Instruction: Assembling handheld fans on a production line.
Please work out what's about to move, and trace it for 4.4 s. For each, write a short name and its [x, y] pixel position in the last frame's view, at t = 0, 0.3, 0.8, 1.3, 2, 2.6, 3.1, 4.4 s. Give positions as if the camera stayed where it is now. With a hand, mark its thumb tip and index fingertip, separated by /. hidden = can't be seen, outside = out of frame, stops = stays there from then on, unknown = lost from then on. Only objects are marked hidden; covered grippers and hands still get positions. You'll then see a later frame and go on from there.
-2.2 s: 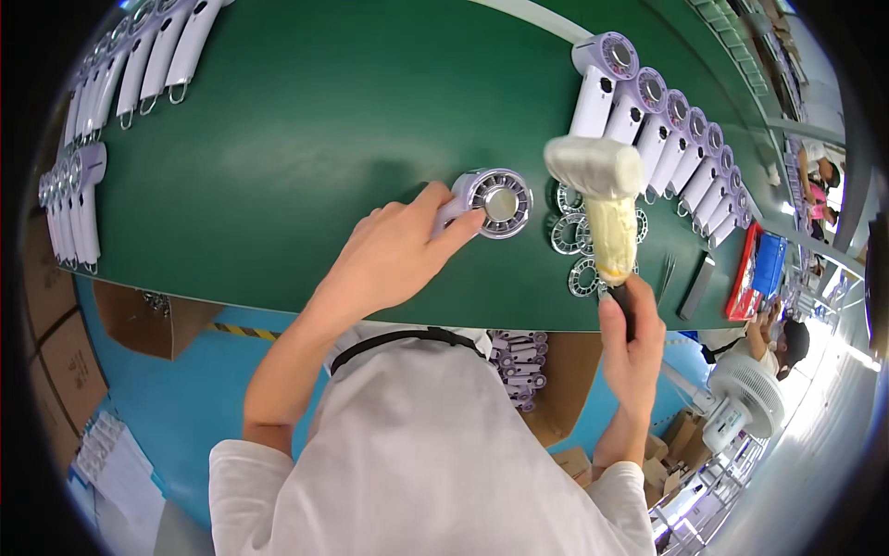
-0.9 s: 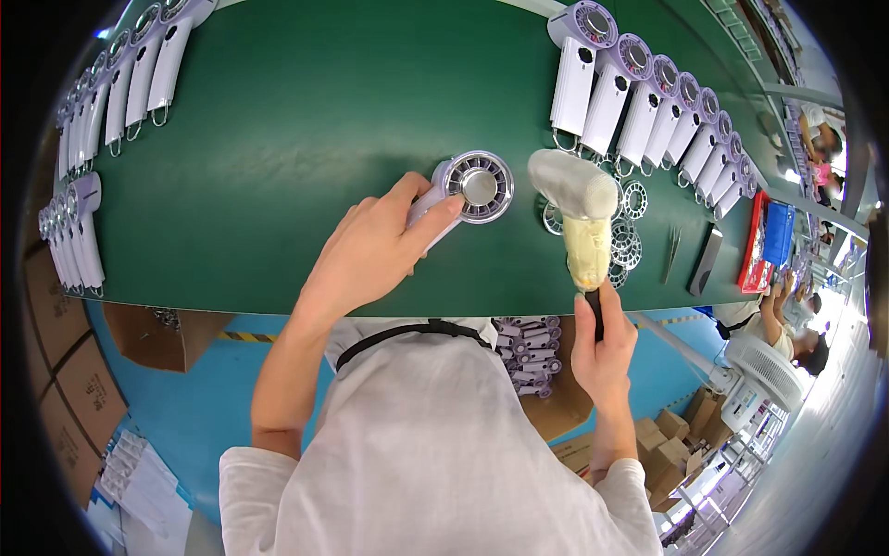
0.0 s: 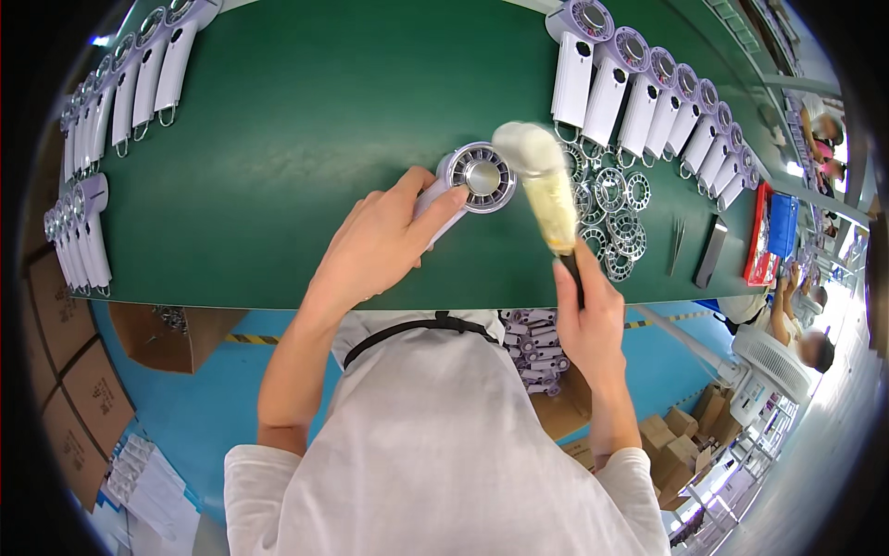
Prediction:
white padded mallet with black handle: [553, 211] [589, 254] [592, 248] [479, 244] [657, 254] [666, 246] stops
lavender handheld fan: [438, 203] [440, 198] [372, 133] [239, 16] [219, 24] stops
lavender handheld fan: [575, 64] [575, 64] [575, 64] [575, 64] [583, 63] [567, 129] [541, 213] [532, 211]
left hand: [464, 191]/[433, 212] [460, 191]/[433, 205] [397, 156]/[345, 120] [258, 14]/[225, 23] [564, 57]/[519, 51] [564, 128]/[528, 116] [546, 216]/[499, 191] [542, 214]/[501, 190]
right hand: [561, 268]/[572, 233] [572, 305]/[581, 270] [565, 301]/[573, 277] [506, 282]/[516, 259] [645, 287]/[653, 287] [639, 243]/[671, 223] [567, 198]/[595, 113] [559, 198]/[587, 110]

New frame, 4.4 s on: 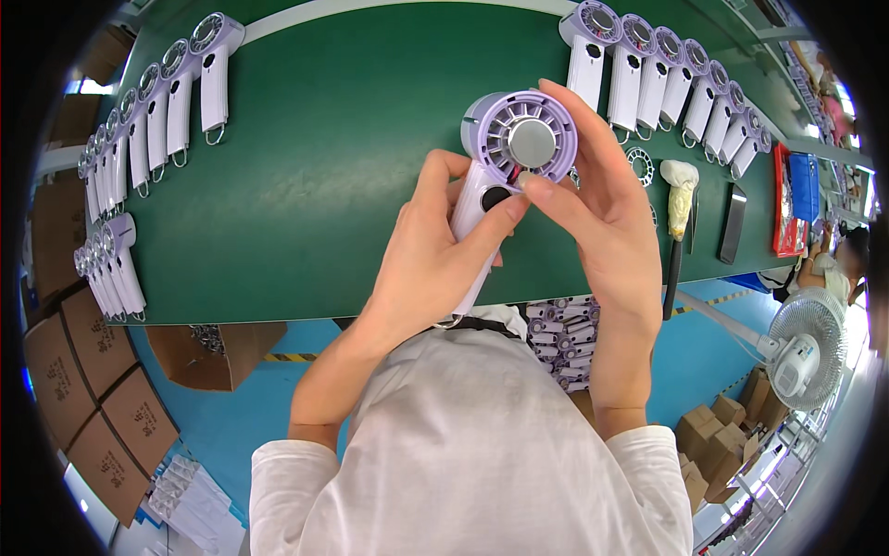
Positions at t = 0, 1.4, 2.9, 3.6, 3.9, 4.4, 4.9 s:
lavender handheld fan: [490, 199] [453, 169] [490, 232] [473, 226] [472, 225] [471, 213] [467, 213]
left hand: [521, 203]/[483, 186] [491, 162]/[454, 161] [527, 242]/[490, 219] [518, 231]/[484, 215] [518, 230]/[482, 213] [514, 213]/[481, 196] [514, 212]/[475, 193]
right hand: [525, 182]/[543, 91] [582, 263]/[596, 260] [540, 222]/[547, 158] [523, 211]/[519, 144] [523, 213]/[519, 143] [519, 197]/[547, 109] [508, 194]/[536, 107]

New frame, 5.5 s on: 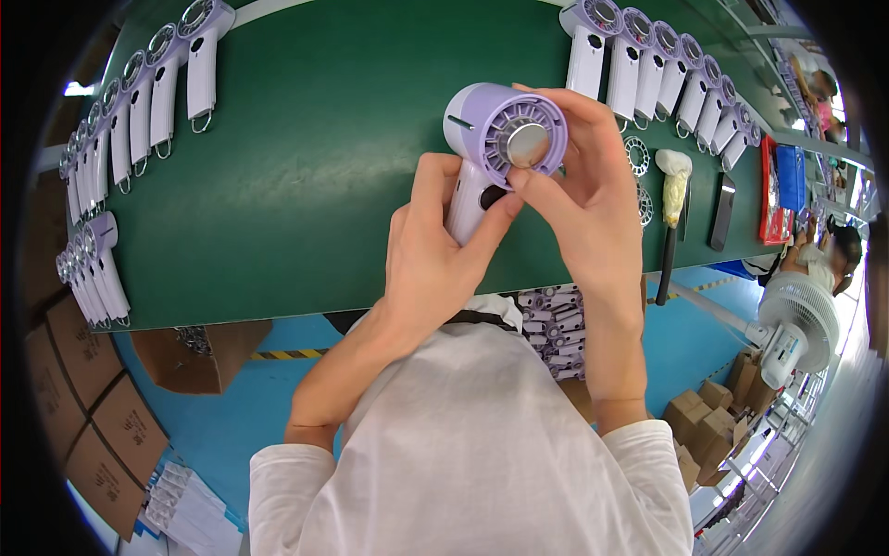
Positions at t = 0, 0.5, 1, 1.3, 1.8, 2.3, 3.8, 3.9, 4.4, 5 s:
white padded mallet with black handle: [671, 214] [671, 214] [671, 214] [671, 214] [671, 214] [671, 214] [598, 186] [559, 179] [597, 190] [578, 219]
lavender handheld fan: [486, 196] [443, 194] [433, 201] [447, 206] [461, 222] [454, 216] [444, 202] stops
chrome fan grille ring: hidden [562, 176] [559, 180] [529, 182] [503, 187] [513, 196] [482, 166] stops
left hand: [514, 200]/[471, 179] [467, 187]/[444, 184] [455, 194]/[434, 192] [484, 211]/[444, 201] [494, 231]/[452, 210] [480, 211]/[453, 211] [462, 175]/[442, 209] stops
right hand: [511, 173]/[538, 92] [581, 175]/[589, 163] [577, 176]/[587, 164] [557, 173]/[566, 147] [526, 169]/[532, 155] [528, 175]/[541, 145] [612, 238]/[614, 214] [587, 230]/[590, 201] [595, 237]/[601, 207] [588, 260]/[594, 230]

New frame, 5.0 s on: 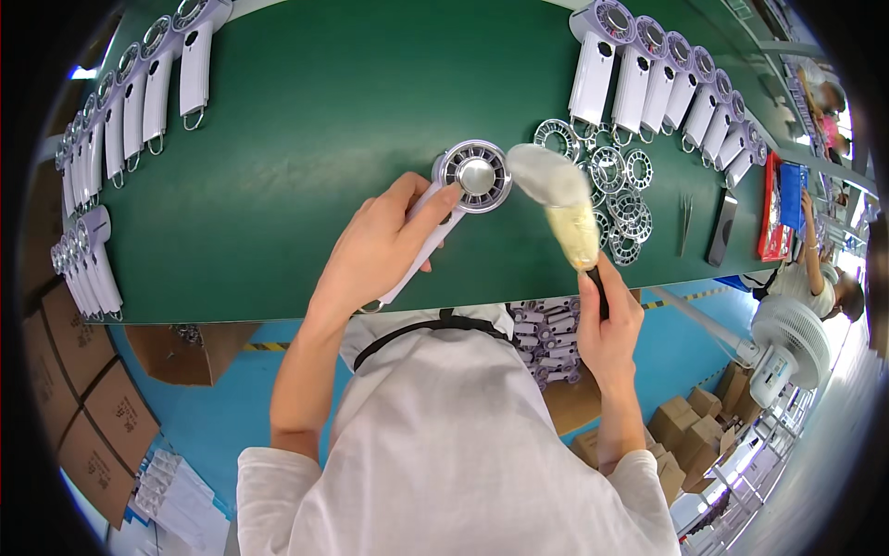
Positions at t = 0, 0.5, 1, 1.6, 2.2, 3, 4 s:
white padded mallet with black handle: [575, 234] [668, 220] [686, 248] [664, 215] [680, 223] stops
lavender handheld fan: [438, 213] [347, 98] [250, 27] [229, 40] stops
lavender handheld fan: [594, 67] [594, 67] [594, 67] [594, 67] [561, 70] [548, 197] [537, 204]
chrome fan grille ring: [475, 177] [364, 41] outside outside stops
left hand: [454, 190]/[437, 217] [378, 110]/[345, 95] [267, 16]/[234, 16] [463, 28]/[435, 28] [603, 81]/[558, 66] [578, 216]/[526, 186] [570, 222]/[517, 191]
right hand: [583, 276]/[590, 247] [645, 263]/[647, 246] [669, 276]/[675, 268] [659, 247]/[668, 244] [637, 221]/[658, 202] [596, 192]/[632, 114] [586, 200]/[616, 114]

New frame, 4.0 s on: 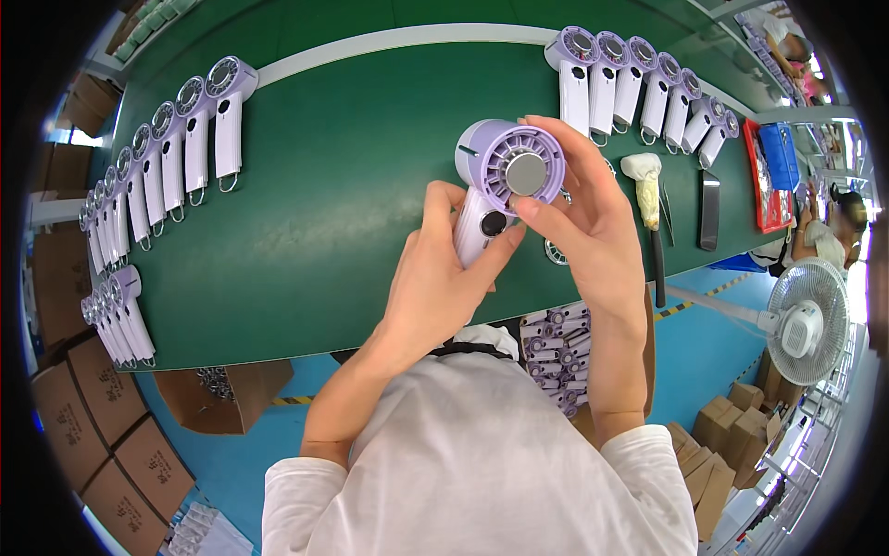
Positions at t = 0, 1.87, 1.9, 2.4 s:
lavender handheld fan: [489, 221] [440, 240] stops
left hand: [519, 230]/[472, 214] [466, 234]/[446, 239] [463, 231]/[445, 239] [458, 233]/[445, 239]
right hand: [517, 206]/[529, 125] [489, 189]/[485, 170] [489, 190]/[486, 172] [488, 186]/[492, 117]

